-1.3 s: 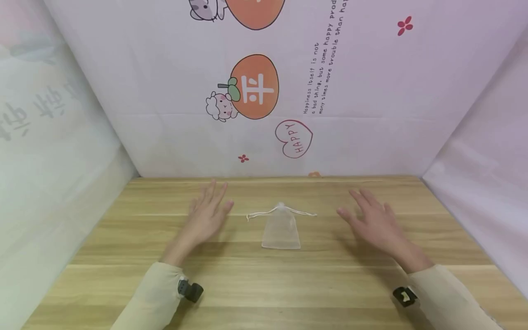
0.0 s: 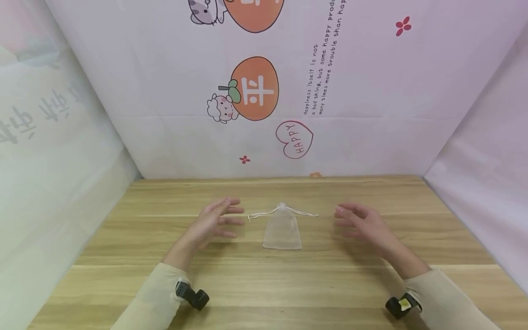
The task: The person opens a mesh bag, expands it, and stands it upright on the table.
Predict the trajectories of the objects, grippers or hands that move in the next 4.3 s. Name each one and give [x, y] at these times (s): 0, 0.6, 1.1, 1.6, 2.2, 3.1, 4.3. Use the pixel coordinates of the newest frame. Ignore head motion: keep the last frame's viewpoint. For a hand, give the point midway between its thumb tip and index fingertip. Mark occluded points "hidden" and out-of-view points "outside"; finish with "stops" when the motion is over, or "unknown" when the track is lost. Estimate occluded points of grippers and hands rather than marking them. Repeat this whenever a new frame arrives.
left hand: [241, 200] [242, 204] [248, 207] [256, 208] [262, 210] [267, 212] [280, 223]
right hand: [344, 207] [341, 212] [335, 215] [327, 218] [317, 219] [309, 219] [309, 220]

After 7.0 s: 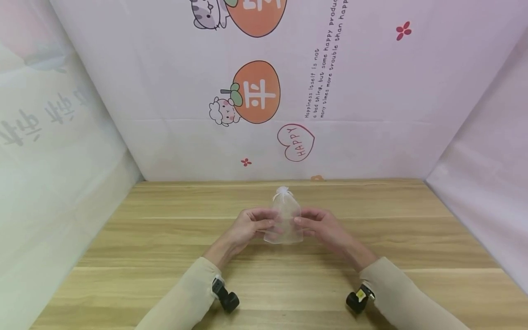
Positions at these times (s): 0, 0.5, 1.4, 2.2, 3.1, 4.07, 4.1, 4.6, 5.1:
white mesh drawstring bag: [284, 218] [286, 220] [286, 223] [283, 226] stops
left hand: [283, 219] [282, 216] [284, 206] [285, 206] stops
right hand: [299, 219] [300, 221] [299, 226] [296, 226] [294, 208] [294, 210] stops

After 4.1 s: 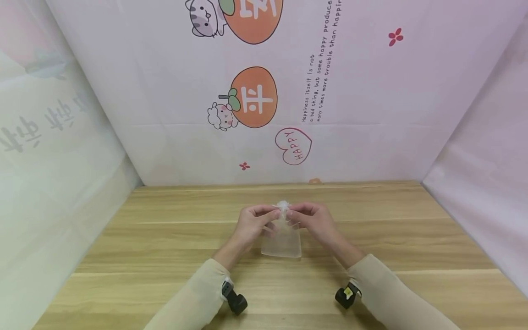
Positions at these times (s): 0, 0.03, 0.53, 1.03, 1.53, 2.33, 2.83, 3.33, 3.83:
right hand: [292, 212] [292, 213] [294, 213] [296, 213] [296, 212] [298, 211] [300, 211] stops

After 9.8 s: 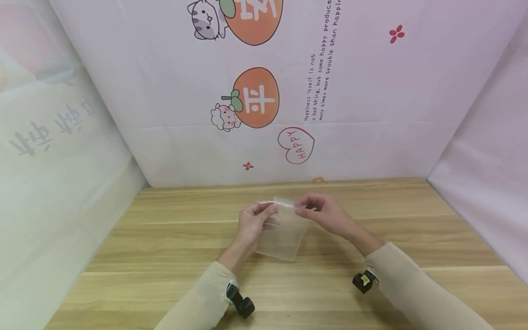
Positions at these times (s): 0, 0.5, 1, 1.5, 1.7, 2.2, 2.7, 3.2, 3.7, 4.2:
white mesh drawstring bag: [281, 230] [284, 232] [289, 238] [290, 243] [290, 244] [289, 242] [289, 242] [289, 243] [290, 246] [292, 247]
left hand: [281, 205] [281, 207] [287, 206] [292, 217] [290, 219] [287, 218] [287, 218] [285, 218] [284, 220] [282, 222]
right hand: [301, 210] [304, 211] [305, 216] [302, 218] [302, 218] [303, 217] [306, 217] stops

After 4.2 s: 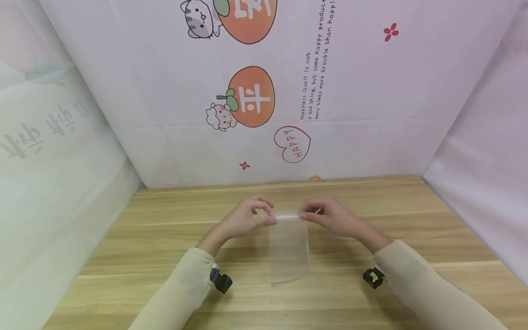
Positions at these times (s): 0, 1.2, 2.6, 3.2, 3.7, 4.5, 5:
white mesh drawstring bag: [289, 247] [283, 248] [291, 234] [291, 233] [292, 234] [291, 232] [288, 225]
left hand: [279, 221] [279, 222] [283, 214] [276, 207] [278, 207] [276, 203] [273, 198]
right hand: [305, 216] [305, 225] [306, 205] [306, 203] [309, 204] [310, 201] [303, 208]

